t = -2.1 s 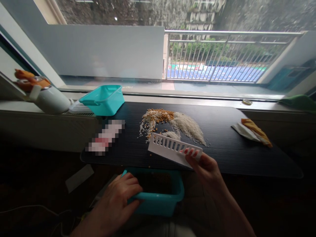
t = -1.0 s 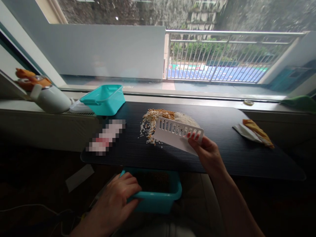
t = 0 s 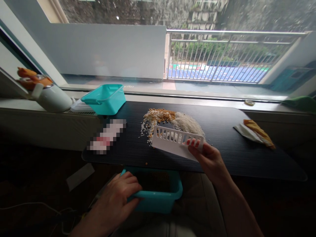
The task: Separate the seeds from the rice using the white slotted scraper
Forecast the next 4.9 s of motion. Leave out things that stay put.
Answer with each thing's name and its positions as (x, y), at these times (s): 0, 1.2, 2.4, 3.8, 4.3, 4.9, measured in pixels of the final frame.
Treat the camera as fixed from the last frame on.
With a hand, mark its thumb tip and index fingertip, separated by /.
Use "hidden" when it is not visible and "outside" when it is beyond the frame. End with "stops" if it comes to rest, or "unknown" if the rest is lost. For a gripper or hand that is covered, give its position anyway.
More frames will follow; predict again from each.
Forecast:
white slotted scraper: (177, 142) (187, 127) (182, 133) (182, 154) (157, 156) (182, 135)
teal plastic bin: (152, 190) (152, 189) (157, 190) (155, 190) (143, 190) (148, 189)
left hand: (135, 197)/(139, 201) (136, 195)/(140, 200) (139, 195)/(143, 199) (139, 194)/(142, 197) (128, 194)/(131, 199) (131, 193)/(135, 198)
right hand: (190, 147)/(187, 143) (197, 130)/(196, 126) (195, 135)/(193, 132) (197, 157)/(193, 155) (173, 156)/(168, 155) (192, 136)/(192, 134)

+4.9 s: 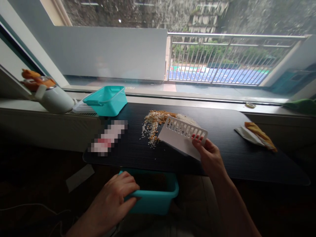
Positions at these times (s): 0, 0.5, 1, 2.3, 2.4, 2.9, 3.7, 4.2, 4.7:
white slotted scraper: (183, 137) (179, 134) (183, 141) (173, 143) (170, 148) (169, 149) (179, 138) (175, 128) (172, 130)
right hand: (194, 139)/(193, 136) (190, 134)/(189, 132) (195, 141)/(194, 138) (187, 145)/(184, 142) (183, 149)/(180, 145) (181, 152)/(177, 149) (191, 138)/(189, 135) (185, 129)/(183, 126) (184, 131)/(181, 128)

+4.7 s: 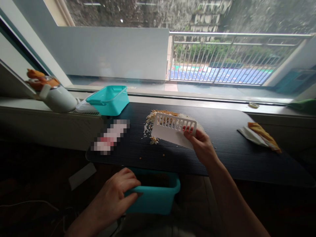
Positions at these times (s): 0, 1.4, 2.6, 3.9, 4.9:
white slotted scraper: (174, 130) (169, 149) (183, 137) (176, 146) (189, 141)
teal plastic bin: (150, 190) (136, 189) (145, 191) (147, 192) (150, 191)
left hand: (133, 192)/(139, 196) (121, 190)/(123, 196) (128, 193)/(134, 196) (131, 192)/(135, 196) (133, 192)/(139, 195)
right hand: (186, 131)/(183, 128) (182, 150)/(180, 146) (194, 139)/(193, 136) (190, 145)/(187, 142) (199, 146)/(198, 141)

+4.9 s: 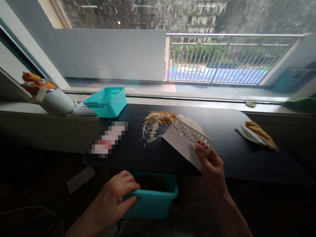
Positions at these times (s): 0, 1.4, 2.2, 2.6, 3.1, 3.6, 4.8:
white slotted scraper: (188, 142) (181, 132) (174, 133) (177, 139) (159, 154) (138, 150) (173, 129)
teal plastic bin: (149, 194) (154, 195) (147, 193) (142, 193) (135, 192) (120, 192) (143, 194)
left hand: (132, 195)/(139, 198) (138, 194)/(144, 197) (130, 191)/(136, 195) (127, 191)/(132, 197) (119, 191)/(124, 194) (107, 194)/(113, 195) (127, 196)/(133, 196)
right hand: (197, 146)/(197, 142) (193, 134)/(191, 132) (186, 133)/(184, 130) (190, 141)/(188, 137) (172, 152)/(169, 149) (151, 151)/(148, 149) (183, 132)/(180, 129)

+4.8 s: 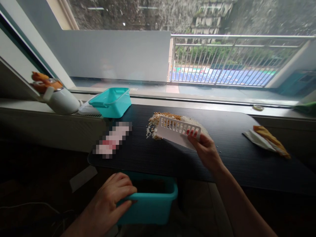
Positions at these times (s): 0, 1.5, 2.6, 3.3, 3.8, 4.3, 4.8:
white slotted scraper: (178, 131) (179, 132) (169, 159) (195, 129) (180, 126) (183, 132) (192, 133)
teal plastic bin: (147, 197) (151, 198) (145, 197) (150, 197) (153, 197) stops
left hand: (131, 198)/(137, 198) (134, 197)/(142, 198) (130, 196)/(135, 198) (135, 195)/(141, 197) (136, 197)/(142, 197) stops
right hand: (189, 135)/(186, 132) (190, 135)/(187, 131) (184, 160)/(178, 156) (201, 134)/(200, 130) (187, 130)/(184, 127) (193, 138)/(189, 135) (202, 140)/(199, 136)

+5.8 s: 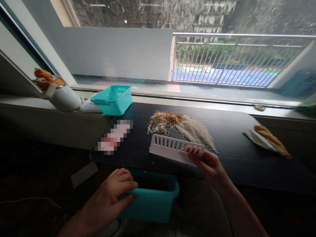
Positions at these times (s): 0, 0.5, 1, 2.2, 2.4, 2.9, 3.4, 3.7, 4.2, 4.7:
white slotted scraper: (176, 149) (180, 142) (188, 133) (183, 134) (189, 132) (185, 136) (163, 139) (146, 145) (127, 156) (177, 132)
teal plastic bin: (149, 194) (148, 194) (151, 195) (151, 194) (151, 194) (150, 193) (131, 189) (121, 188) (106, 179) (130, 193)
left hand: (133, 193)/(138, 194) (132, 192)/(138, 193) (134, 193)/(141, 194) (134, 192)/(140, 194) (134, 192)/(140, 194) (133, 191)/(139, 193) (114, 186)/(122, 187) (106, 184)/(113, 188) (94, 179)/(100, 180) (114, 194)/(121, 195)
right hand: (191, 155)/(186, 153) (190, 147)/(186, 142) (197, 137)/(195, 133) (194, 137)/(192, 134) (197, 137)/(196, 133) (194, 138)/(193, 135) (172, 144)/(171, 140) (155, 152)/(151, 148) (141, 159)/(135, 157) (185, 139)/(183, 137)

